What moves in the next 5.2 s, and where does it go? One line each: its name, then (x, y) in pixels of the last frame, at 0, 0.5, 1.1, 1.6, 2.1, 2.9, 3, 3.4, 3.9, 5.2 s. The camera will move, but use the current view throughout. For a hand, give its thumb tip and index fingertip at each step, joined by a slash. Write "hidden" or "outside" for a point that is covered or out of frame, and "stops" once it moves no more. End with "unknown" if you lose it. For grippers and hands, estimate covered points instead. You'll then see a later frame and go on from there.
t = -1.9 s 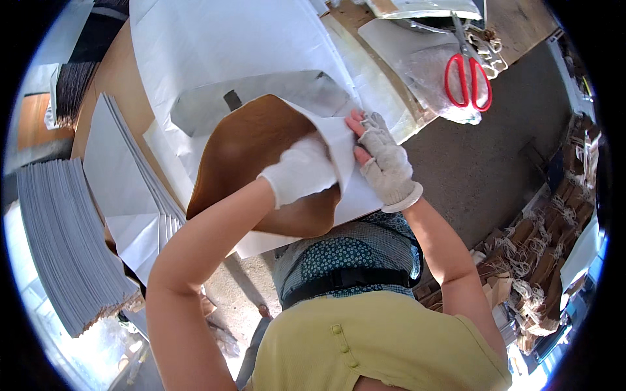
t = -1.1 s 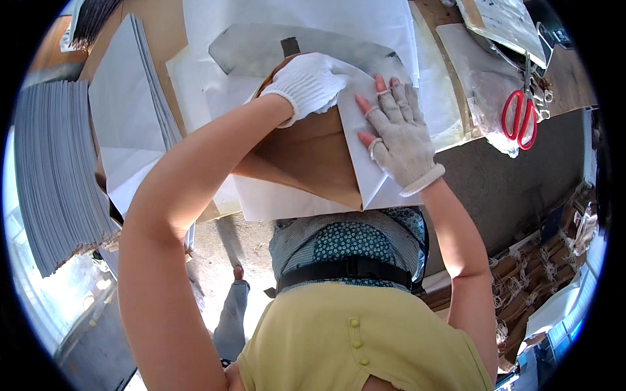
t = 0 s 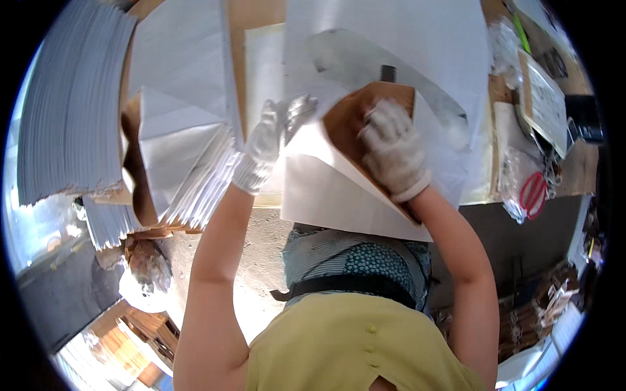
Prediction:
gray metal template plate: (396, 73) (396, 73) (396, 73) (396, 73) (396, 73) (396, 73) (396, 73) (396, 73) (384, 74) (383, 161)
white paper bag with brown lining: (381, 49) (386, 58) (389, 57) (389, 58) (384, 45) (386, 44) (389, 43) (381, 27) (383, 29) (386, 78)
left hand: (283, 109)/(302, 95) (299, 120)/(312, 103) (336, 141)/(325, 104) (378, 131)/(360, 88) (392, 143)/(369, 96) (389, 154)/(377, 105) unknown
right hand: (361, 144)/(359, 122) (327, 158)/(324, 138) (380, 245)/(363, 223) (382, 231)/(361, 215) (377, 137)/(378, 106) (273, 133)/(286, 112) (276, 132)/(287, 108) (445, 104)/(452, 81) (437, 117)/(449, 101) (454, 166)/(459, 155)

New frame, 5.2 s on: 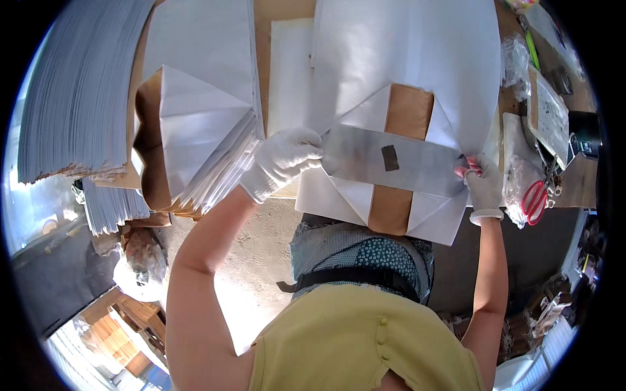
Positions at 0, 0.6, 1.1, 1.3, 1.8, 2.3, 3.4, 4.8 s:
gray metal template plate: (395, 160) (392, 161) (393, 161) (389, 152) (402, 142) (402, 142) (393, 146) (439, 80)
white paper bag with brown lining: (401, 78) (401, 78) (402, 87) (401, 89) (393, 91) (400, 83) (404, 72) (195, 51)
left hand: (317, 162)/(319, 152) (319, 164)/(321, 159) (349, 182)/(350, 178) (354, 179)/(353, 169) (368, 142)/(366, 122) (377, 180)/(383, 169) (321, 152)/(322, 144) (304, 159)/(316, 150)
right hand: (461, 170)/(465, 161) (456, 161)/(462, 152) (446, 195)/(453, 173) (437, 195)/(445, 171) (440, 177)/(448, 123) (432, 176)/(431, 154) (437, 183)/(459, 150) (498, 202)/(495, 198)

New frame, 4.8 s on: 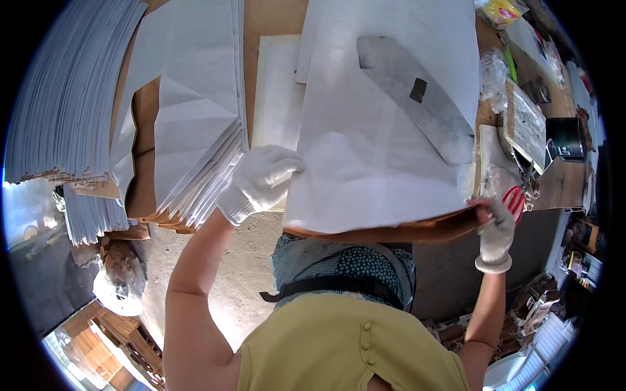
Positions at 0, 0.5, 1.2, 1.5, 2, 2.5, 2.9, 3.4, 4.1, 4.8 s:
gray metal template plate: (421, 96) (421, 96) (421, 96) (421, 96) (421, 96) (395, 134) (438, 65) (442, 76) stops
white paper bag with brown lining: (386, 93) (386, 86) (407, 11) (400, 4) (386, 63) (384, 69) (383, 78) (381, 96) (379, 74) (373, 80)
bunch of flat white paper bags: hidden hidden (419, 11) (408, 8) (395, 70) (390, 77) (380, 91) stops
left hand: (289, 172)/(301, 163) (294, 190)/(296, 182) (299, 40)/(292, 39) (294, 35)/(285, 35) (266, 123)/(268, 106) (296, 125)/(275, 105) (302, 131)/(279, 109) (288, 185)/(304, 176) (291, 142)/(290, 152) (349, 151)/(346, 127)
right hand: (477, 209)/(474, 206) (438, 225)/(437, 222) (462, 86)/(468, 87) (440, 75)/(441, 83) (431, 187)/(429, 187) (423, 185)/(438, 178) (422, 100)/(429, 77) (435, 256)/(434, 235) (471, 159)/(472, 152) (455, 155)/(458, 163)

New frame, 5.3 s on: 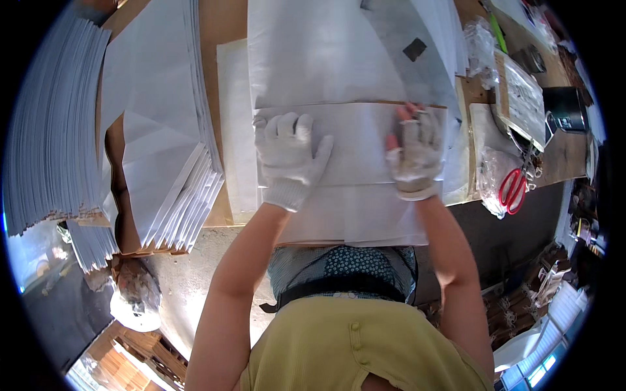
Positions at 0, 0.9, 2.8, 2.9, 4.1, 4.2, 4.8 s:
gray metal template plate: (416, 55) (416, 55) (416, 55) (416, 55) (416, 55) (416, 55) (408, 121)
white paper bag with brown lining: (347, 78) (372, 91) (345, 87) (344, 85) (343, 80) (342, 75) (350, 82)
left hand: (331, 146)/(313, 122) (354, 249)/(346, 240) (276, 145)/(276, 120) (270, 143)/(269, 117) (340, 146)/(322, 104) (346, 139)/(326, 99) (298, 189)/(284, 157)
right hand: (389, 138)/(399, 109) (430, 160)/(429, 149) (360, 147)/(369, 108) (358, 142)/(365, 104) (353, 248)/(336, 232) (357, 220)/(342, 205) (477, 155)/(479, 140)

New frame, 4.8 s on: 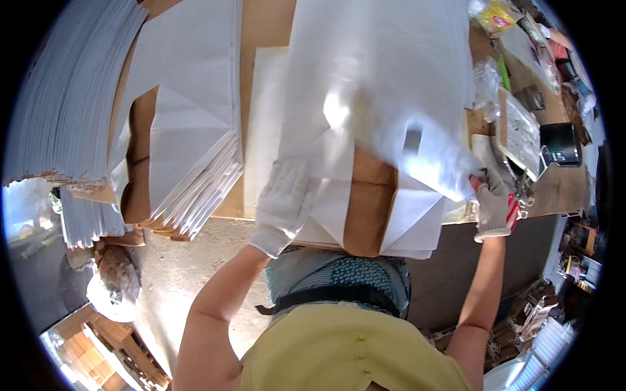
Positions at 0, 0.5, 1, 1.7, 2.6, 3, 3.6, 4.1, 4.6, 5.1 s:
gray metal template plate: (416, 145) (364, 182) (359, 181) (369, 159) (369, 159) (378, 150) (391, 139) (396, 108) stops
white paper bag with brown lining: (372, 103) (368, 108) (370, 112) (368, 114) (367, 117) (368, 106) (334, 88) (181, 85) stops
white paper bag with brown lining: hidden hidden hidden hidden hidden hidden hidden (369, 102) (369, 102) (373, 89)
left hand: (311, 194)/(303, 162) (294, 195)/(294, 182) (318, 209)/(326, 202) (344, 156)/(339, 121) (339, 178)/(343, 157) (328, 171)/(330, 150) (249, 136)/(251, 131) (105, 149)/(111, 157) (271, 197)/(291, 186) (292, 147)/(282, 164)
right hand: (475, 180)/(477, 166) (427, 185)/(437, 172) (416, 185)/(419, 168) (411, 189)/(419, 144) (375, 179)/(371, 160) (392, 178)/(391, 155) (457, 154)/(457, 142) (455, 187)/(465, 163) (448, 239)/(446, 229) (462, 160)/(459, 153)

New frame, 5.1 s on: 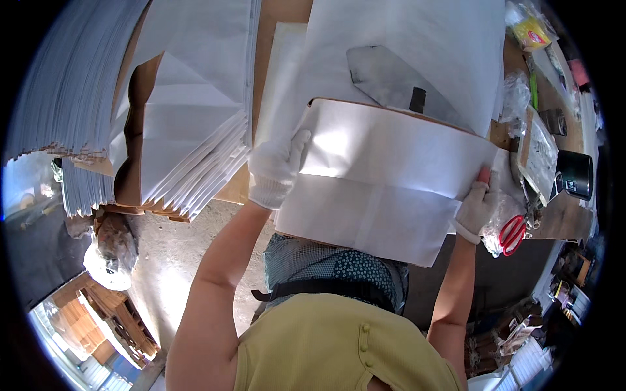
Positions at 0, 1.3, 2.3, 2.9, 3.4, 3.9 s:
white paper bag with brown lining: (401, 83) (406, 78) (418, 81) (416, 90) (402, 93) (398, 100)
left hand: (307, 133)/(295, 149) (372, 133)/(385, 105) (411, 195)/(411, 181) (423, 158)/(409, 155) (414, 152)/(406, 144) (335, 157)/(339, 129)
right hand: (481, 174)/(479, 165) (439, 163)/(448, 145) (455, 200)/(454, 193) (416, 218)/(433, 192) (380, 244)/(385, 216) (396, 187)/(418, 148)

